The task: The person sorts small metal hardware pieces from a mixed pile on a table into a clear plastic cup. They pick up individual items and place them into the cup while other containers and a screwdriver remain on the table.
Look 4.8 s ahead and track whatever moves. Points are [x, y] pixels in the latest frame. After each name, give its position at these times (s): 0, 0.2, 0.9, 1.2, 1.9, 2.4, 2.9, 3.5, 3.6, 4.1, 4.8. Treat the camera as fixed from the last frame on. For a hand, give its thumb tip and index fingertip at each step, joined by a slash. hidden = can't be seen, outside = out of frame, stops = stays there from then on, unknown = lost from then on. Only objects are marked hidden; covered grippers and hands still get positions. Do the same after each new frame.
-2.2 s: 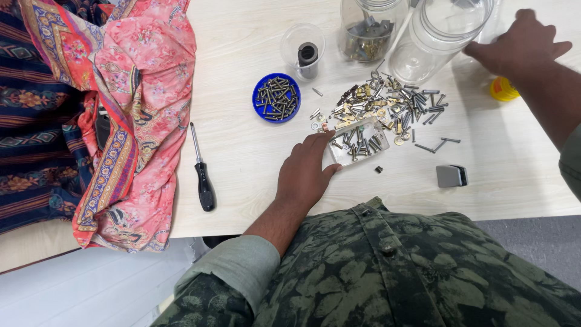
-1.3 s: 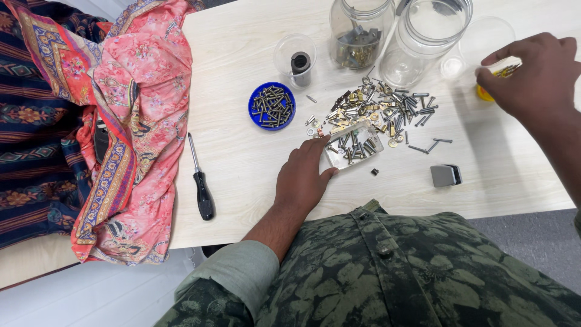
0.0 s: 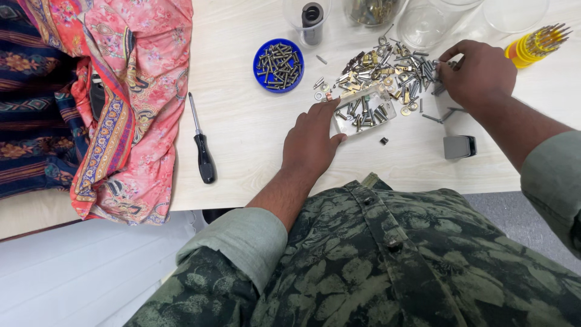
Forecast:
clear rectangular box of screws: [365, 112] [365, 112] [365, 112] [365, 112] [365, 112] [365, 112] [365, 112] [365, 112] [365, 112] [365, 112] [288, 121]
long silver screw: [457, 109] [457, 109] [457, 109] [457, 109] [449, 110] [445, 102] [437, 108] hidden hidden hidden hidden
left hand: [343, 141]/[335, 102] [343, 142]/[335, 102] [344, 142]/[335, 103] [349, 142]/[336, 103] [346, 142]/[332, 103] [346, 142]/[331, 103] [344, 143]/[331, 104] [346, 138]/[332, 99] [346, 138]/[332, 99] [358, 140]/[338, 97] [290, 147]/[259, 118]
right hand: [440, 68]/[445, 64] [442, 71]/[451, 69] [432, 102]/[434, 100] [468, 114]/[470, 110] [460, 112]/[464, 106] [450, 109]/[458, 103] [439, 110]/[446, 109] [382, 109]/[390, 106] [386, 112]/[394, 109] [441, 98]/[446, 102] [444, 102]/[450, 104]

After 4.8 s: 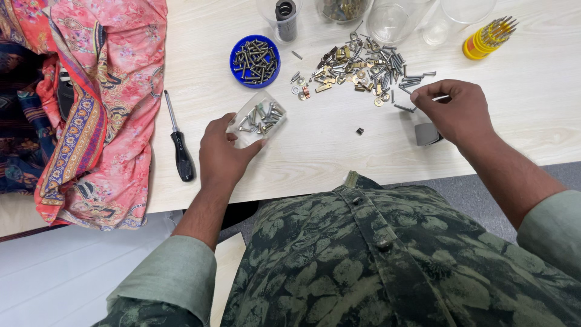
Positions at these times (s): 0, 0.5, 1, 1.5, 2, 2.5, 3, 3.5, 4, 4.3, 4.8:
clear rectangular box of screws: [259, 119] [230, 120] [215, 115] stops
empty clear plastic jar: [397, 16] [397, 16] [397, 16] [388, 8] [320, 105] [283, 113] [290, 107] [303, 106] [303, 109] [300, 111] [298, 116]
small black square nut: [360, 131] [360, 131] [360, 131] [360, 131] [360, 131] [360, 131] [361, 126] [348, 113] [330, 92] [315, 111] hidden
left hand: [265, 145]/[232, 116] [241, 142]/[202, 123] [230, 136]/[186, 120] [213, 123]/[164, 104] [332, 156]/[279, 77] [304, 144]/[257, 97] [313, 141]/[264, 92] [323, 143]/[276, 88] [325, 145]/[277, 86] [321, 148]/[277, 88] [317, 152]/[274, 91]
right hand: [414, 98]/[420, 99] [425, 96]/[428, 97] [407, 54]/[414, 49] [409, 14]/[424, 2] [342, 140]/[346, 118] [371, 128]/[378, 102] [363, 133]/[363, 124] [368, 106]/[372, 108] [335, 96]/[331, 90] [338, 102]/[338, 91] [343, 102]/[345, 87]

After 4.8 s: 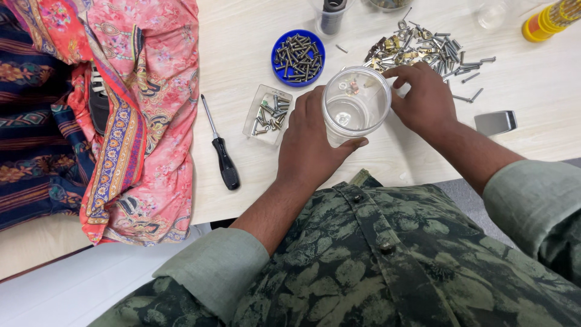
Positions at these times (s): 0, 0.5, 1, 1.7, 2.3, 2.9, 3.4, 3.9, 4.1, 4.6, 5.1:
empty clear plastic jar: [354, 106] [355, 107] [353, 105] [353, 101] [344, 109] stops
flat brass strip: hidden hidden [397, 117] [395, 83] [369, 98] hidden hidden hidden hidden hidden hidden
small dark brass plate: hidden hidden hidden hidden hidden hidden hidden [397, 78] [396, 81] [366, 90] hidden
left hand: [365, 144]/[320, 86] [365, 146]/[323, 88] [365, 142]/[322, 85] [382, 135]/[330, 69] [375, 136]/[318, 83] [369, 135]/[313, 85] [363, 139]/[311, 83] [367, 134]/[318, 75] [367, 133]/[323, 74] [359, 137]/[329, 71] [360, 134]/[329, 68]
right hand: [386, 94]/[387, 80] [388, 101]/[391, 86] [404, 122]/[404, 126] [409, 90]/[405, 96] [384, 102]/[387, 105] [400, 136]/[403, 133] [402, 99]/[407, 86] [399, 84]/[404, 79] [399, 88]/[399, 81] [373, 103]/[368, 87] [360, 120]/[350, 101]

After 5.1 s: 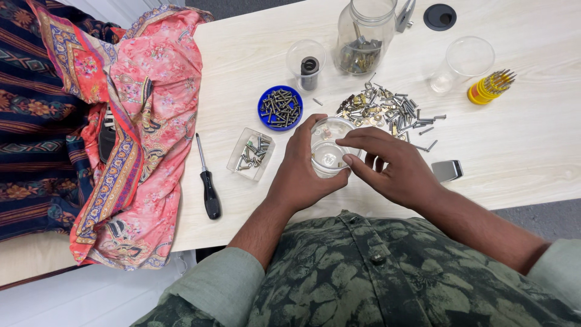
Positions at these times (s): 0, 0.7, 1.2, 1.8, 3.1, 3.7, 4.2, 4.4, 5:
small metal ring: hidden hidden [405, 150] [383, 138] hidden hidden hidden hidden hidden
round metal washer: hidden hidden [397, 145] hidden [395, 155] [396, 168] [369, 117] [335, 138] hidden
left hand: [348, 173]/[321, 114] [353, 179]/[328, 117] [353, 182]/[328, 119] [352, 181]/[327, 120] [353, 184]/[325, 122] [352, 183]/[325, 121] [353, 182]/[324, 123] stops
right hand: [347, 161]/[339, 143] [405, 135]/[408, 128] [402, 159]/[405, 148] [386, 137]/[388, 141] [394, 176]/[396, 159] [397, 172]/[397, 162] [376, 125]/[376, 121] [346, 145]/[345, 137] [344, 157]/[344, 150]

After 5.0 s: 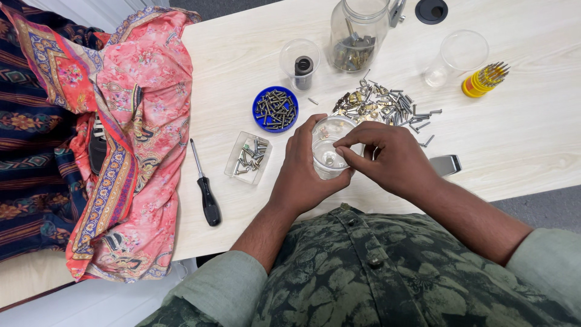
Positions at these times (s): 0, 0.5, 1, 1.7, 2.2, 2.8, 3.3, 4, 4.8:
short brass sleeve: [372, 136] [372, 136] [372, 136] [372, 136] [375, 145] [377, 152] [388, 150] [360, 105] [329, 138]
right hand: [340, 152]/[340, 144] [394, 157]/[400, 148] [391, 133]/[403, 131] [395, 136]/[391, 127] [362, 126]/[361, 118] [377, 158]/[374, 153] [386, 159]/[386, 152] [368, 114]/[363, 108] [337, 148]/[331, 135]

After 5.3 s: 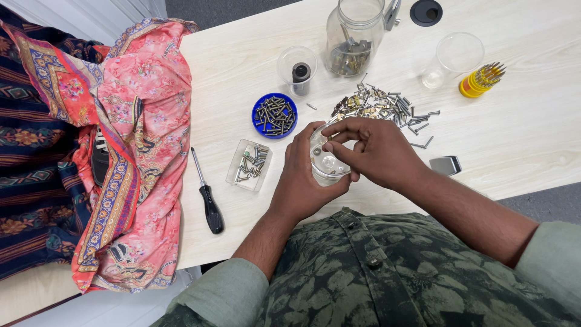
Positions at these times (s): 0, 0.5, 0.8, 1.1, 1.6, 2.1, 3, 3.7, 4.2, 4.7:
short brass sleeve: [325, 140] [323, 139] [321, 139] [318, 154] hidden hidden hidden hidden hidden hidden
small silver washer: hidden hidden hidden hidden [395, 136] [382, 144] [376, 142] [379, 152] [358, 134] hidden
right hand: [329, 150]/[326, 136] [325, 146]/[329, 141] [324, 147]/[323, 135] [362, 130]/[361, 122] [390, 167]/[400, 138] [379, 166]/[385, 141] [376, 152]/[383, 143] [377, 154]/[387, 151] [365, 141]/[367, 142] [386, 179]/[393, 190]

